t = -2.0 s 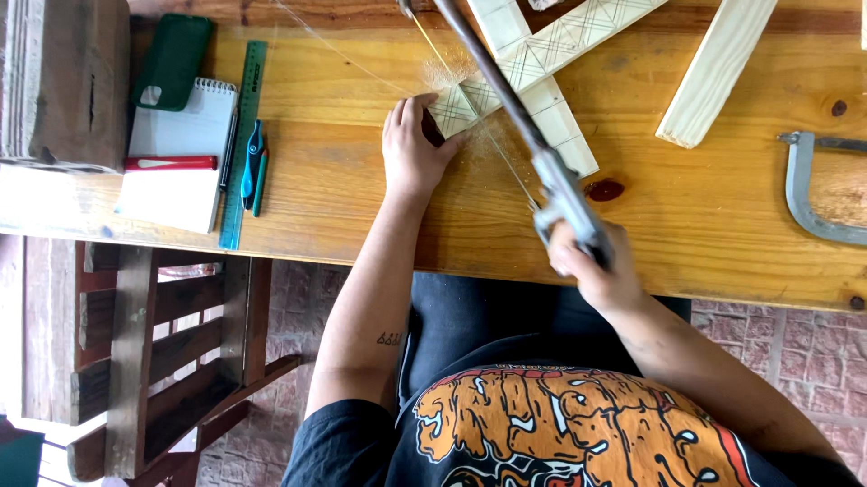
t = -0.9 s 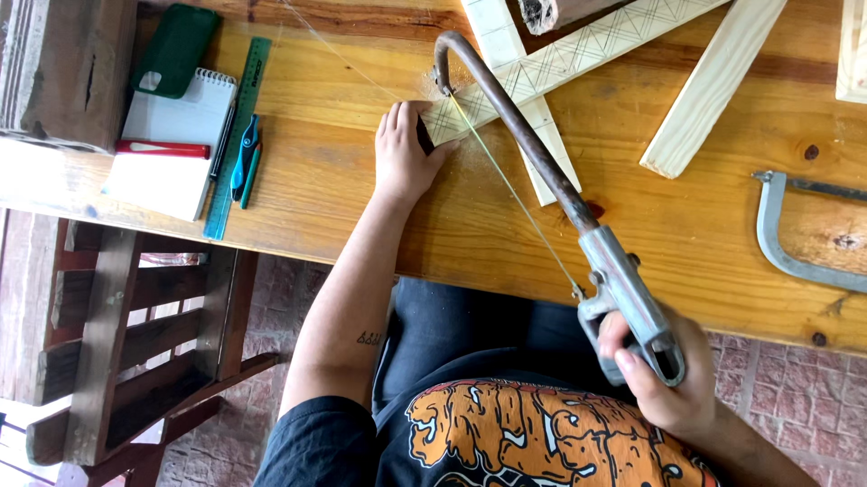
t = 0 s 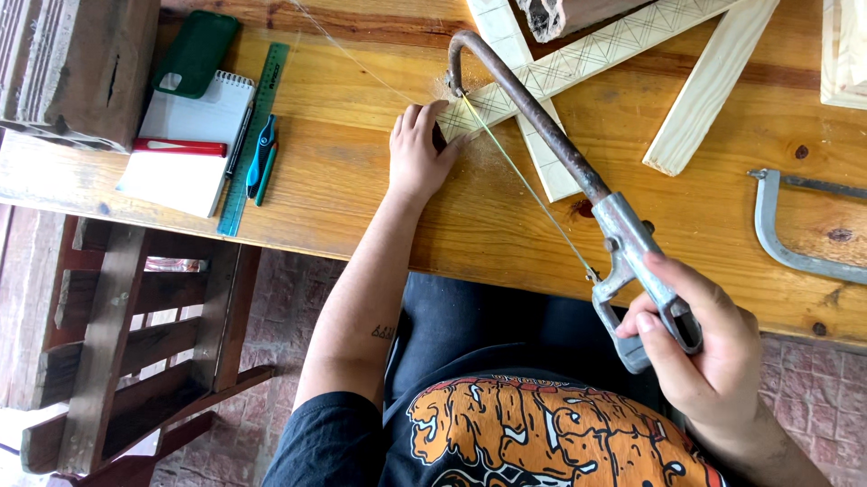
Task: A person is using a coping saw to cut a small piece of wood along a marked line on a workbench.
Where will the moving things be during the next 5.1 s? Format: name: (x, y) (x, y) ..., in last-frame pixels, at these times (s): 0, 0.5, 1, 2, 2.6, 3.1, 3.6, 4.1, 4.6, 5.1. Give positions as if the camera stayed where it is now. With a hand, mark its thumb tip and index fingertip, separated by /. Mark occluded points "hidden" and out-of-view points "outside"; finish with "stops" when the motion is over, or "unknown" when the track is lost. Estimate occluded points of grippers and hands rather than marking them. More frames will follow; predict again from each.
hacksaw with rusty frame and gray handle: (573, 162) (564, 176) (534, 152) (569, 185) (541, 169) (555, 192) (539, 171) (535, 162) (526, 148) (524, 141)
right hand: (644, 315)/(650, 261) (629, 312)/(630, 274) (576, 271)/(574, 239) (623, 324)/(627, 292) (590, 305)/(592, 278) (599, 319)/(600, 293) (588, 301)/(588, 279) (583, 294)/(585, 269) (572, 264)/(572, 244) (562, 260)/(562, 238)

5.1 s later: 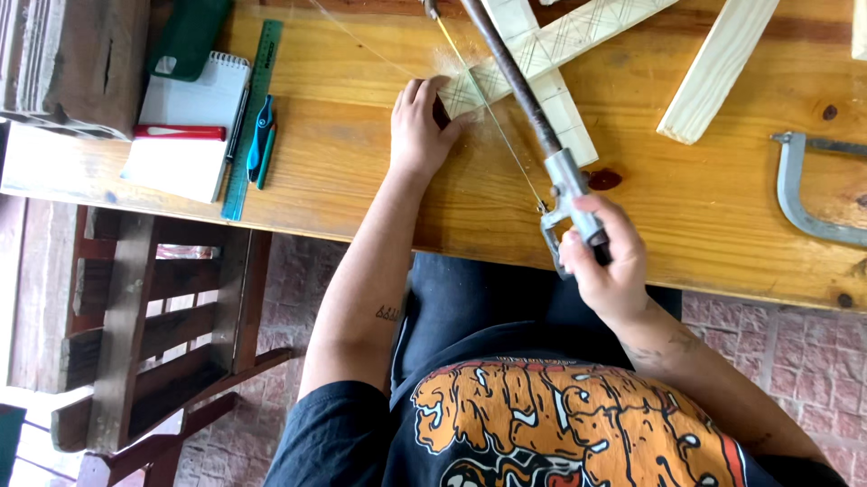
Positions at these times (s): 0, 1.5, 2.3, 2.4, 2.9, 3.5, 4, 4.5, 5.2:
hacksaw with rusty frame and gray handle: (531, 111) (573, 157) (533, 111) (529, 111) (548, 120) (548, 116) (545, 124) (549, 113) (593, 66)
left hand: (474, 114)/(447, 81) (475, 121)/(451, 85) (476, 118)/(451, 84) (477, 121)/(450, 86) (476, 132)/(453, 80) (456, 146)/(432, 101) (460, 142)/(436, 93) (480, 137)/(449, 85) (482, 123)/(453, 83)
right hand: (572, 237)/(572, 213) (624, 291)/(628, 268) (578, 232)/(581, 209) (576, 231)/(574, 208) (591, 250)/(595, 218) (597, 244)/(601, 208) (588, 249)/(589, 214) (594, 243)/(601, 200) (660, 178)/(659, 115)

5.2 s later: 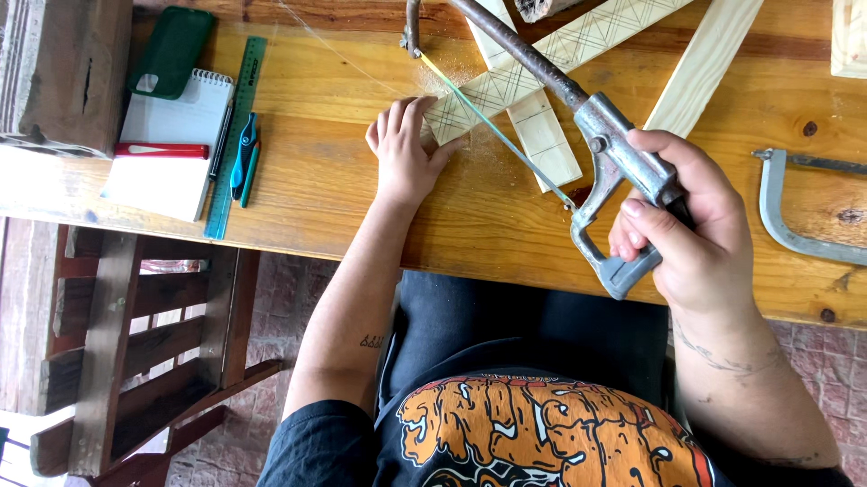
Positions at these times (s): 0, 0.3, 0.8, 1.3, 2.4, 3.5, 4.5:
hacksaw with rusty frame and gray handle: (566, 92) (537, 113) (532, 160) (549, 184) (554, 163) (565, 168) (541, 160)
right hand: (634, 204)/(632, 141) (592, 241)/(596, 184) (586, 299)/(588, 254) (600, 320)/(600, 280) (604, 299)/(611, 268) (629, 310)/(630, 271) (584, 283)/(587, 249)

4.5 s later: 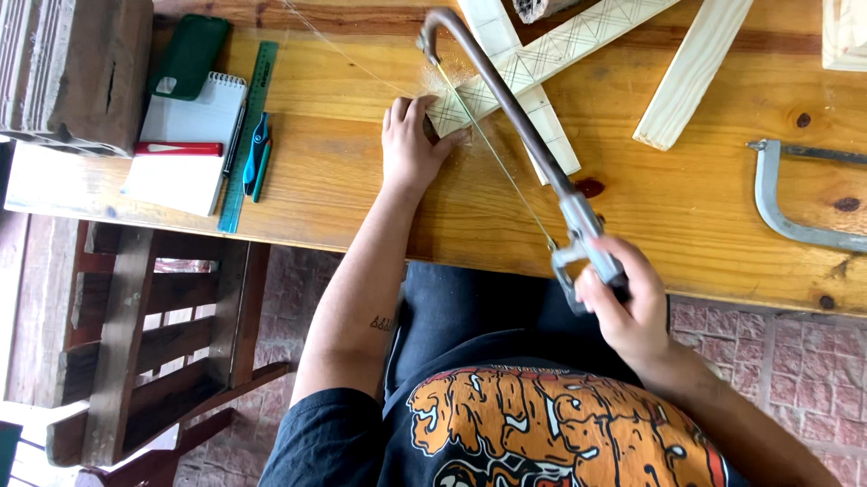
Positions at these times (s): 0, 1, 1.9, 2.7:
hacksaw with rusty frame and gray handle: (539, 150) (541, 124) (495, 99) (482, 98)
right hand: (582, 268)/(585, 235) (591, 243)/(590, 204) (531, 210)/(525, 178) (524, 217)/(519, 181)

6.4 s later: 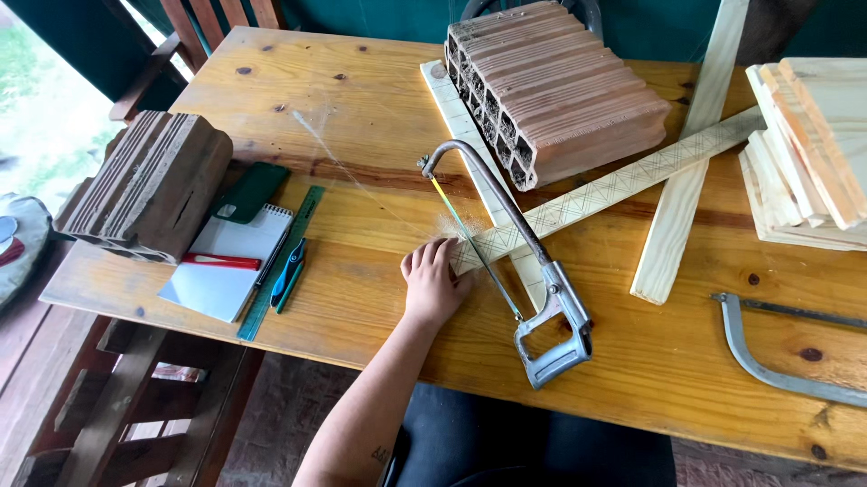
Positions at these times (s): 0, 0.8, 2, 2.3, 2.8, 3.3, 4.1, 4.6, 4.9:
hacksaw with rusty frame and gray handle: (528, 237) (518, 238) (519, 245) (517, 279) (522, 273) stops
right hand: (780, 398)/(764, 315) (547, 347)/(563, 301) (552, 352)/(567, 304) (556, 392)/(568, 346) (563, 387)/(576, 338) stops

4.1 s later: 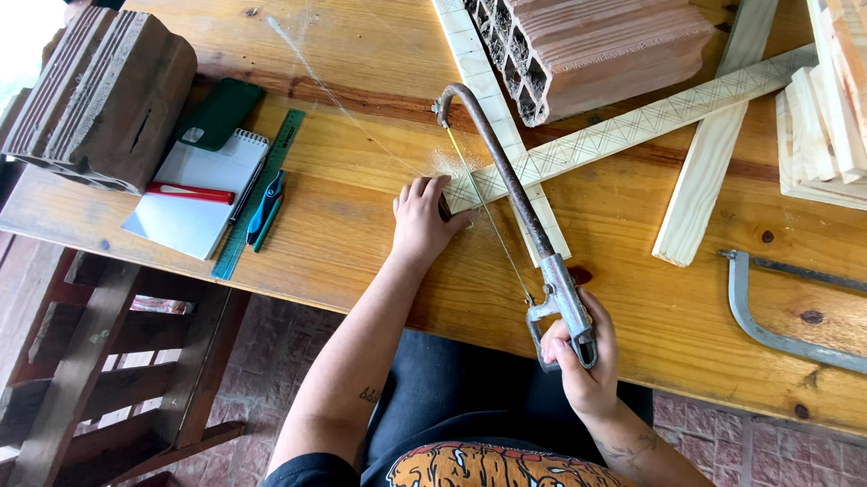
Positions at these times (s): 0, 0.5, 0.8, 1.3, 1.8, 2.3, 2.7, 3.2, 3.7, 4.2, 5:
hacksaw with rusty frame and gray handle: (530, 221) (528, 225) (529, 222) (536, 244) (525, 218) (546, 208) (523, 206) (519, 179) (543, 209) (525, 189) (486, 141)
right hand: (558, 341)/(579, 293) (555, 342)/(576, 296) (558, 340)/(577, 292) (573, 373)/(590, 324) (553, 334)/(574, 290) (571, 324)/(599, 271) (548, 325)/(576, 273) (549, 292)/(573, 241) (581, 335)/(607, 277) (557, 303)/(578, 250) (514, 246)/(531, 195)

